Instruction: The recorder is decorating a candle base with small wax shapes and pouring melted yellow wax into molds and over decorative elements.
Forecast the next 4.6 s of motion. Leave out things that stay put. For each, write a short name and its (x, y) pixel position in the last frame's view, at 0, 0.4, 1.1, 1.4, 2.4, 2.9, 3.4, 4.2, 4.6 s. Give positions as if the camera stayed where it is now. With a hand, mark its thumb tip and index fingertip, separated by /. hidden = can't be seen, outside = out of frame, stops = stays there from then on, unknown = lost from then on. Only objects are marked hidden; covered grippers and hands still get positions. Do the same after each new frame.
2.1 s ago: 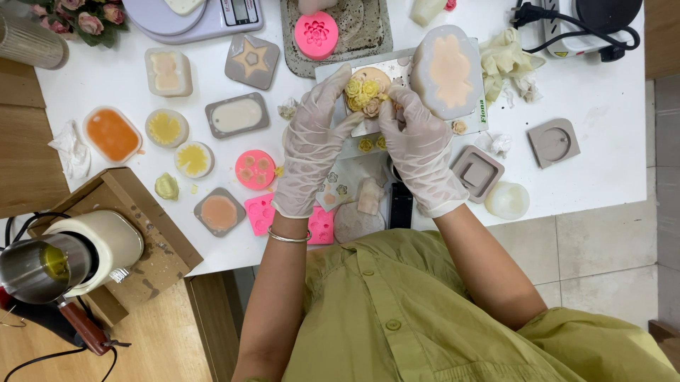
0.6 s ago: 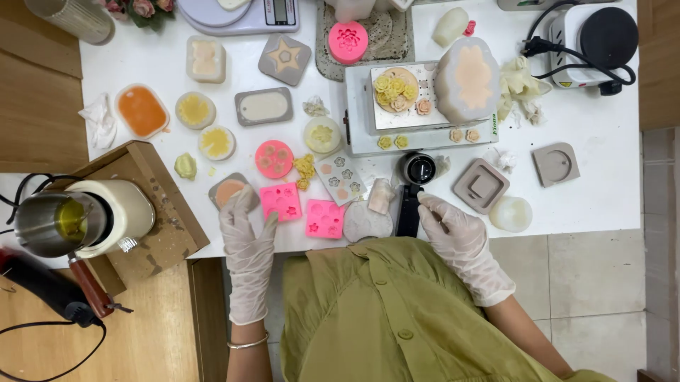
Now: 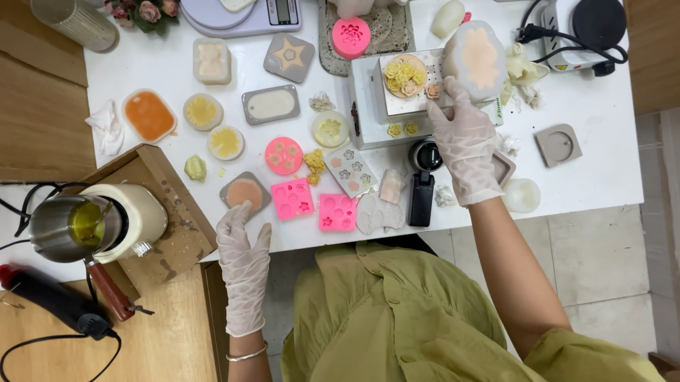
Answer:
peach wax rose: (432, 91) (435, 92) (459, 108) (460, 107) (468, 108) (469, 108) (454, 92) (416, 92) (416, 96)
small yellow wax flower: hidden hidden hidden (419, 82) (426, 91) (429, 95) stops
left hand: (268, 229)/(247, 203) (316, 186)/(297, 156) (434, 93)/(405, 88) (435, 86)/(414, 78) (424, 60)/(428, 48) (447, 90)/(445, 62) (431, 89)/(403, 91) (407, 99)/(391, 103) (414, 106)/(393, 104)
right hand: (431, 109)/(450, 84) (426, 101)/(442, 89) (448, 120)/(465, 104) (453, 120)/(469, 97) (462, 119)/(475, 95) (463, 118)/(477, 94) (449, 102)/(467, 82) (413, 97)/(430, 88) (417, 100)/(430, 94)

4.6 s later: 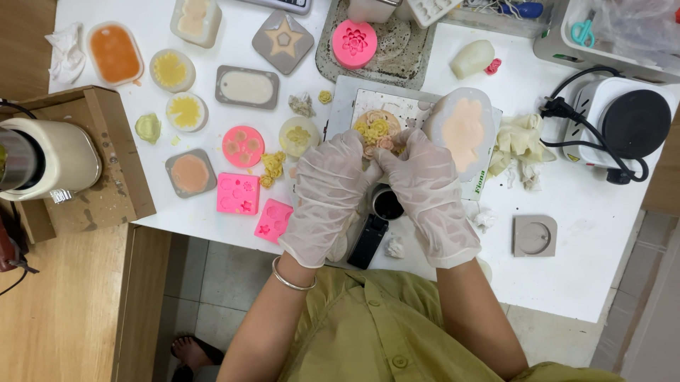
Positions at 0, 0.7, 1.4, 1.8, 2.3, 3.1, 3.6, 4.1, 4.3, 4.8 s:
round peach wax base: (378, 131) (378, 131) (378, 131) (378, 131) (378, 131) (362, 134) stops
peach wax rose: (385, 144) (372, 148) (375, 147) (375, 147) (375, 147) (368, 149) stops
pale cream wax rose: hidden (356, 159) (396, 192) (423, 200) (402, 175) hidden hidden hidden hidden hidden
small peach wax flower: hidden hidden (434, 183) (434, 183) (409, 160) (358, 116) stops
left hand: (376, 156)/(352, 148) (366, 167)/(339, 159) (386, 206)/(370, 180) (351, 148)/(352, 119) (345, 147)/(350, 116) (350, 145)/(354, 121) (344, 142)/(351, 124) (348, 151)/(345, 116) (347, 151)/(345, 117) (344, 151)/(340, 114)
right hand: (379, 152)/(399, 148) (376, 151)/(386, 144) (403, 198)/(403, 186) (415, 205)/(423, 196) (407, 183)/(418, 181) (364, 144)/(372, 116) (374, 144)/(376, 115) (385, 139)/(378, 100) (379, 139)/(371, 108) (380, 132)/(377, 115)

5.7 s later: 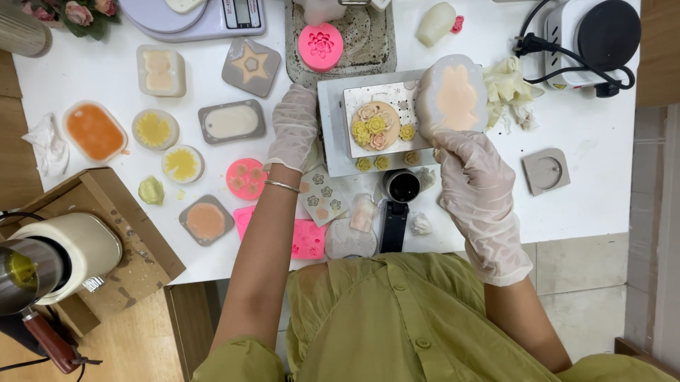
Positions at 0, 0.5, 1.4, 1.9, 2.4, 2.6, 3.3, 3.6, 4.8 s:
small yellow wax flower: (345, 118) (378, 125) (375, 128) hidden hidden hidden hidden hidden hidden
small yellow wax flower: (407, 132) (407, 132) (405, 135) (388, 139) (376, 136) (377, 136) (377, 137) (377, 137) hidden
left hand: (308, 102)/(308, 98) (367, 139)/(367, 109) (373, 143)/(357, 109) (355, 128)/(347, 107) (356, 130)/(348, 108) (357, 130)/(348, 108) (311, 205)/(306, 188) (311, 260)/(242, 198) (307, 269)/(286, 224)
right hand: (441, 153)/(439, 138) (414, 155)/(421, 123) (401, 147)/(411, 120) (382, 151)/(397, 129) (371, 148)/(386, 122) (374, 151)/(389, 123) (361, 261)/(363, 239) (304, 331)/(309, 317) (331, 237)/(323, 217)

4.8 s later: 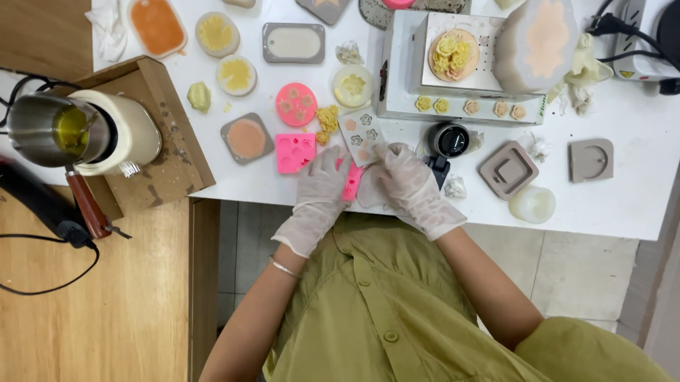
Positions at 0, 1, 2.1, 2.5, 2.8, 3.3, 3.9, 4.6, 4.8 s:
steel saucepan with wooden handle: (53, 129) (53, 129) (53, 129) (53, 129) (53, 129) (53, 129) (65, 117) (86, 120) (85, 120)
long gold spoon: hidden (51, 119) (51, 119) (51, 119) (51, 119) (51, 119) (51, 119) (46, 118) (30, 112)
translucent leaf mold: (371, 189) (373, 185) (267, 168) (258, 166) (234, 151) (236, 154) (213, 165) stops
left hand: (346, 203)/(339, 151) (295, 212)/(282, 183) (145, 272)/(156, 261) (147, 278)/(148, 256) (145, 274)/(140, 250) (119, 244)/(121, 226) (69, 191)/(114, 178) (111, 174)/(141, 184) (113, 175)/(142, 184)
right hand: (380, 174)/(378, 153) (372, 211)/(373, 159) (275, 152)/(282, 146) (254, 152)/(257, 148) (233, 124)/(232, 127) (268, 145)/(263, 133) (272, 153)/(272, 140) (97, 102)/(113, 97) (94, 77)/(99, 94)

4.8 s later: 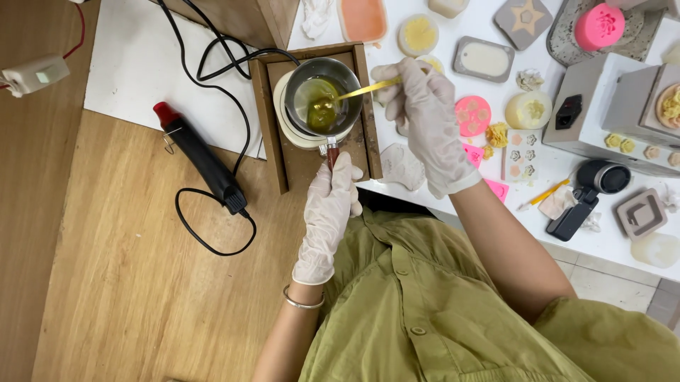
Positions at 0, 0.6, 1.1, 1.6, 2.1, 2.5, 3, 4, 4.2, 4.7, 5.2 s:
steel saucepan with wooden handle: (323, 98) (332, 98) (327, 100) (331, 100) (330, 100) (333, 102) (331, 103) (335, 101) stops
long gold spoon: (367, 89) (389, 100) (450, 124) (444, 149) (448, 140) (425, 104) (387, 103) (440, 150) (442, 147) (450, 144) (450, 142)
left hand: (345, 160)/(357, 174) (348, 166)/(353, 160) (343, 165)/(350, 171) (344, 161)/(353, 179) (343, 166)/(349, 170) stops
right hand: (405, 64)/(379, 79) (430, 68)/(404, 89) (497, 102)/(471, 117) (472, 132)/(454, 144) (469, 129)/(454, 137) (481, 82)/(451, 94) (425, 74)/(404, 92) (470, 136)/(454, 146) (470, 132)/(454, 142) stops

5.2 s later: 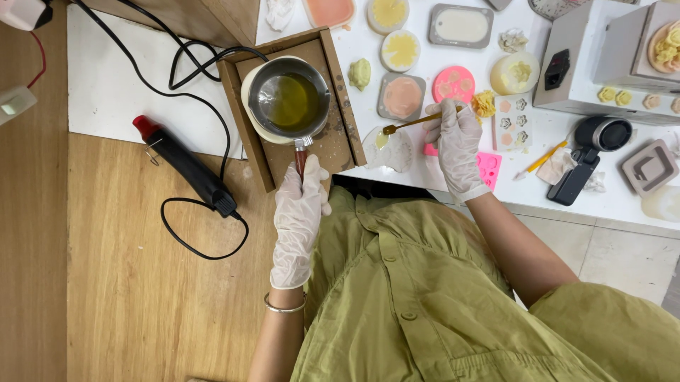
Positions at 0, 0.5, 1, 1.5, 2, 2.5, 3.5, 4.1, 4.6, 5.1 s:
long gold spoon: (422, 120) (423, 123) (391, 87) (344, 97) (430, 109) (436, 133) (436, 126) (435, 118) (347, 93) (386, 99)
right hand: (447, 101)/(433, 112) (444, 104)/(431, 116) (461, 57)/(430, 73) (382, 62)/(364, 80) (479, 81)/(455, 97) (470, 112)/(453, 124) (458, 111)/(446, 119) (460, 103)/(447, 110) (377, 60)/(362, 74) (431, 66)/(407, 87)

